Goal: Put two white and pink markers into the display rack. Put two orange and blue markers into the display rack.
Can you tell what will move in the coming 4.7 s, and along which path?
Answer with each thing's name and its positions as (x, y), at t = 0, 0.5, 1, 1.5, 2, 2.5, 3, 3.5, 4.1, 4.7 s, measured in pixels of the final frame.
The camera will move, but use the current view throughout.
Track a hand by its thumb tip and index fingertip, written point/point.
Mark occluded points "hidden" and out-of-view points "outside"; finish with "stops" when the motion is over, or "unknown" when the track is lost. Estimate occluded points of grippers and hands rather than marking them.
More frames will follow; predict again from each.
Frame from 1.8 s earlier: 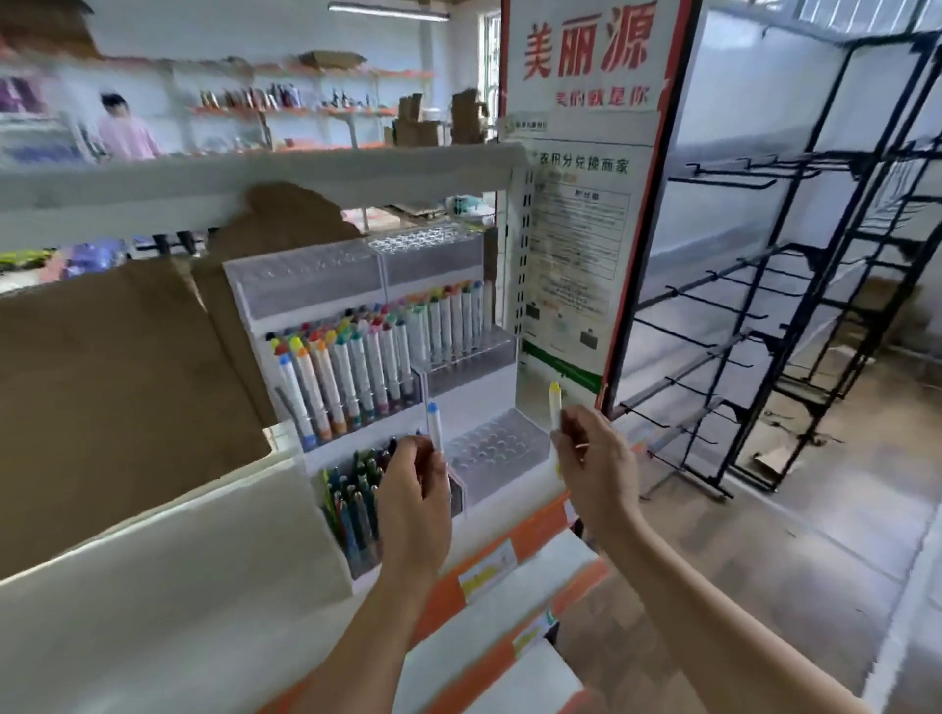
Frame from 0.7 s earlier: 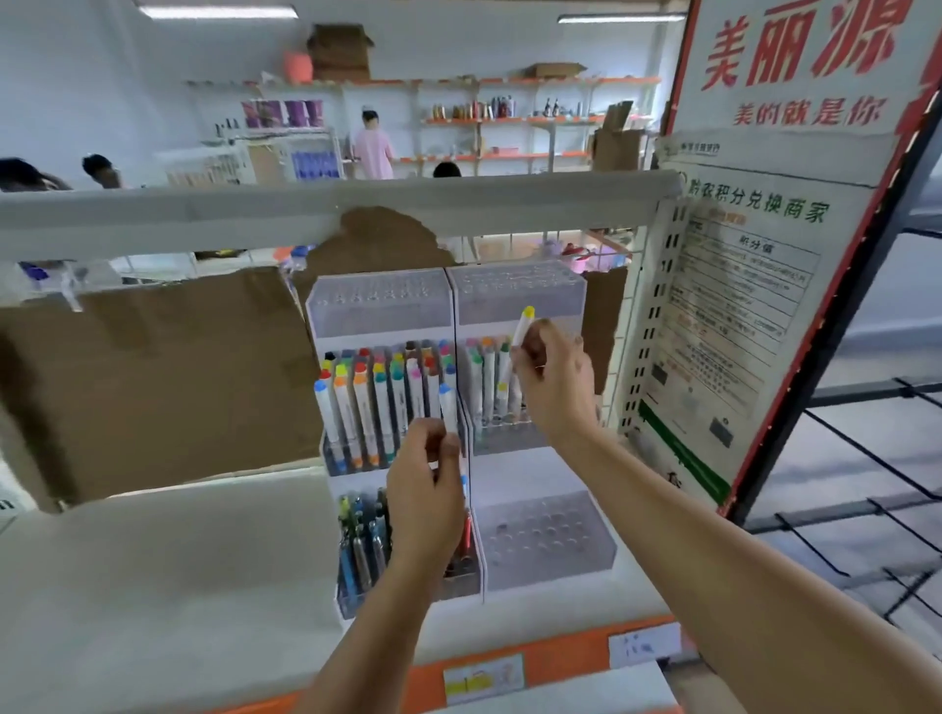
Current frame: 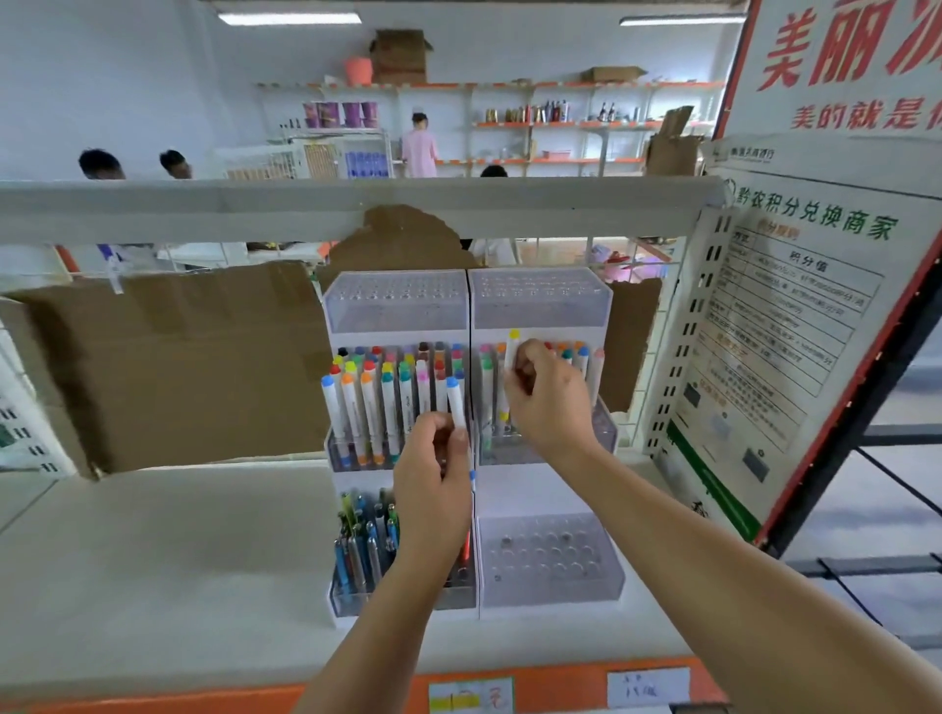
white marker with yellow cap: (508, 372) (503, 402) (503, 403) (503, 403) (503, 403) (503, 403) (503, 403) hidden hidden hidden
white marker with blue cap: (458, 414) (463, 412) (557, 350) (522, 377) (519, 403) (519, 396) (519, 396) hidden hidden hidden
left hand: (461, 423)/(465, 429) (466, 422)/(472, 425) (473, 409)/(480, 405) (460, 415)/(467, 407) (453, 423)/(459, 417) (349, 471)/(358, 467) (43, 681)/(29, 645) outside outside outside
right hand: (507, 369)/(513, 373) (505, 391)/(516, 397) (563, 333)/(562, 348) (522, 356)/(532, 370) (520, 386)/(530, 397) (440, 453)/(442, 421) (138, 643)/(153, 548) outside outside outside

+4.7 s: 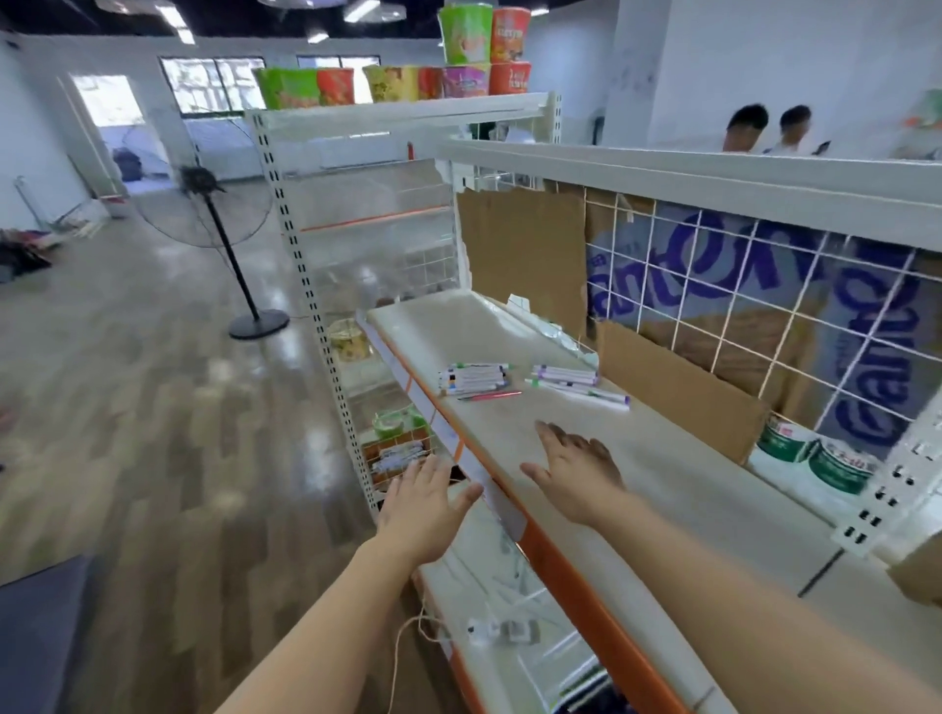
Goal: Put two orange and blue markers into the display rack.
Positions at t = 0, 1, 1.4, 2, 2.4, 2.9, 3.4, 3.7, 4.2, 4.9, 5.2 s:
white marker with peach cap: hidden (475, 384) (479, 394) (487, 350) (509, 341) (576, 380) (745, 546) outside hidden hidden hidden
pink pen: (492, 395) (492, 395) (493, 402) (522, 364) (583, 376) (677, 455) outside hidden hidden hidden hidden
left hand: (478, 481)/(451, 453) (456, 383)/(462, 379) (455, 386)/(461, 385) (470, 358)/(477, 360) (495, 356)/(502, 357) (559, 392)/(561, 394) (707, 554)/(704, 564) outside unknown
right hand: (524, 458)/(537, 416) (508, 394)/(497, 384) (521, 397)/(506, 392) (537, 363)/(534, 356) (599, 361)/(591, 364) (686, 446)/(684, 439) outside unknown

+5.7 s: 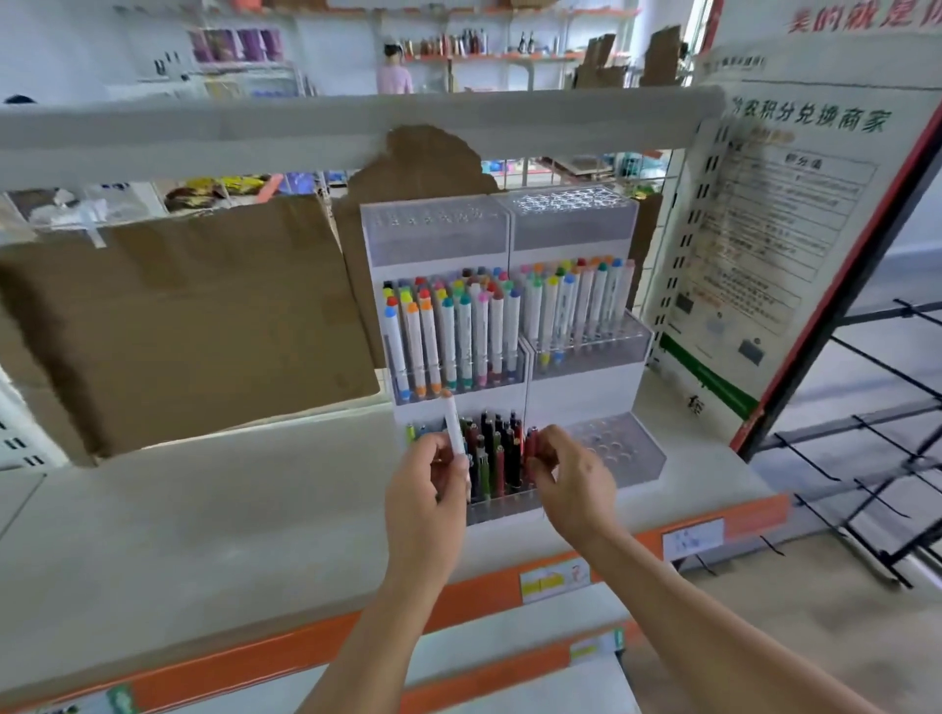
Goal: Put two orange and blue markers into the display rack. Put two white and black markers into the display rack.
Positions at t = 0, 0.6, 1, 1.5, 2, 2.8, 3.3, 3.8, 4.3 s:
white marker with peach cap: (455, 428) (480, 426) (498, 413) (626, 282) (587, 285) (584, 313) (584, 313) hidden hidden
left hand: (459, 453)/(464, 455) (491, 447)/(499, 446) (506, 434)/(511, 430) (561, 355)/(555, 338) (571, 358)/(551, 350) (533, 376)/(518, 363) (262, 551)/(245, 531) outside outside
right hand: (533, 455)/(537, 456) (537, 456)/(539, 456) (533, 449)/(537, 440) (616, 283)/(621, 293) (584, 277)/(597, 281) (582, 310)/(586, 286) (366, 463)/(356, 433) outside outside

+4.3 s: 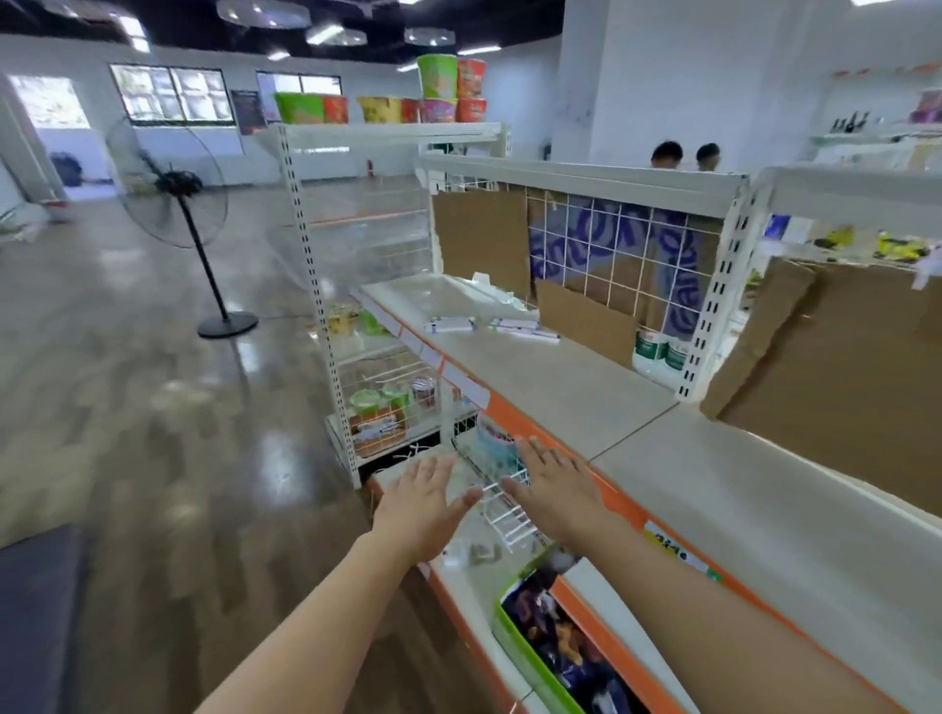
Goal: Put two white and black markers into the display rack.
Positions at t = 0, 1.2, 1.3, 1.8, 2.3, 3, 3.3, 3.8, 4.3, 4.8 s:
white marker with orange cap: hidden (449, 329) (449, 329) (449, 329) (454, 334) (465, 303) (463, 303) (503, 323) (585, 377) (707, 437)
white marker with blue cap: hidden (447, 331) (447, 331) (447, 331) (453, 335) (466, 294) (494, 301) (558, 325) (658, 427) (785, 542)
left hand: (478, 487)/(451, 451) (423, 338)/(415, 333) (424, 333)/(418, 327) (430, 325)/(436, 321) (445, 325)/(448, 327) (454, 307)/(457, 312) (454, 307)/(457, 310) (492, 330)/(498, 327) (570, 384)/(573, 389) (690, 439)/(686, 453)
right hand: (501, 473)/(517, 433) (457, 325)/(463, 317) (456, 326)/(463, 316) (456, 322)/(458, 320) (456, 332)/(459, 327) (461, 306)/(460, 306) (498, 299)/(499, 306) (558, 335)/(565, 332) (657, 447)/(661, 438) (778, 563)/(771, 553)

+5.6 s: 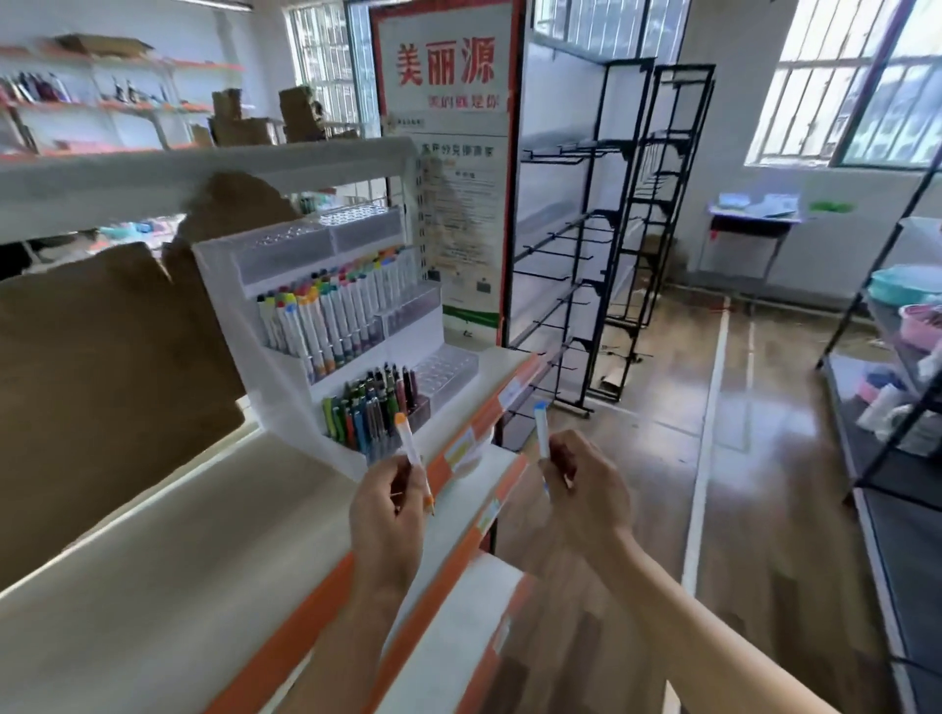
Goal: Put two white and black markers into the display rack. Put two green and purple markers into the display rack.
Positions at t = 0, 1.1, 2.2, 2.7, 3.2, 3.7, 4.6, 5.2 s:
white marker with orange cap: (412, 453) (416, 311) (413, 290) (423, 275) (420, 243) (415, 275) (434, 265) hidden
white marker with blue cap: (543, 442) (456, 273) (403, 276) (402, 277) (402, 277) (402, 277) (402, 277) hidden
left hand: (418, 465)/(429, 479) (419, 322)/(427, 325) (413, 306)/(422, 302) (422, 301)/(431, 295) (422, 298)/(430, 289) (415, 304)/(424, 292) (392, 366)/(385, 362) (339, 713)/outside
right hand: (544, 457)/(545, 455) (455, 290)/(460, 291) (404, 281)/(408, 279) (411, 281)/(423, 285) (410, 240)/(421, 241) (405, 268)/(411, 271) (408, 324)/(383, 307) (342, 585)/(267, 574)

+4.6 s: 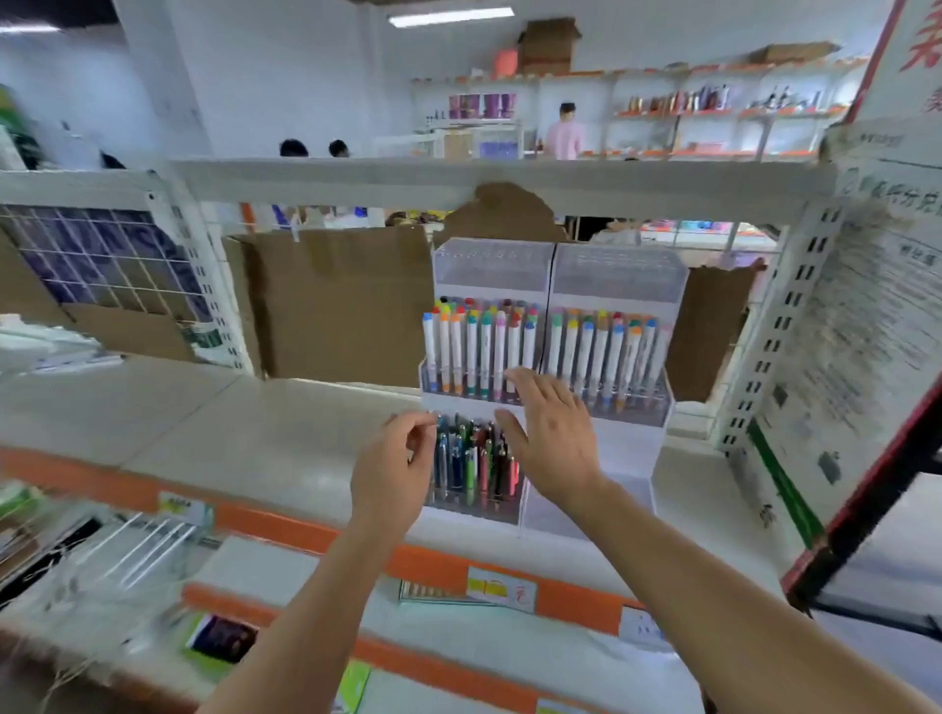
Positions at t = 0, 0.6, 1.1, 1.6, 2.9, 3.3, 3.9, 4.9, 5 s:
white marker with black cap: hidden hidden hidden hidden outside outside hidden (2, 355) (18, 352)
left hand: (431, 426)/(440, 418) (103, 557)/(82, 535) outside outside outside outside outside outside outside
right hand: (500, 403)/(510, 370) (195, 512)/(214, 462) outside outside outside outside outside outside outside

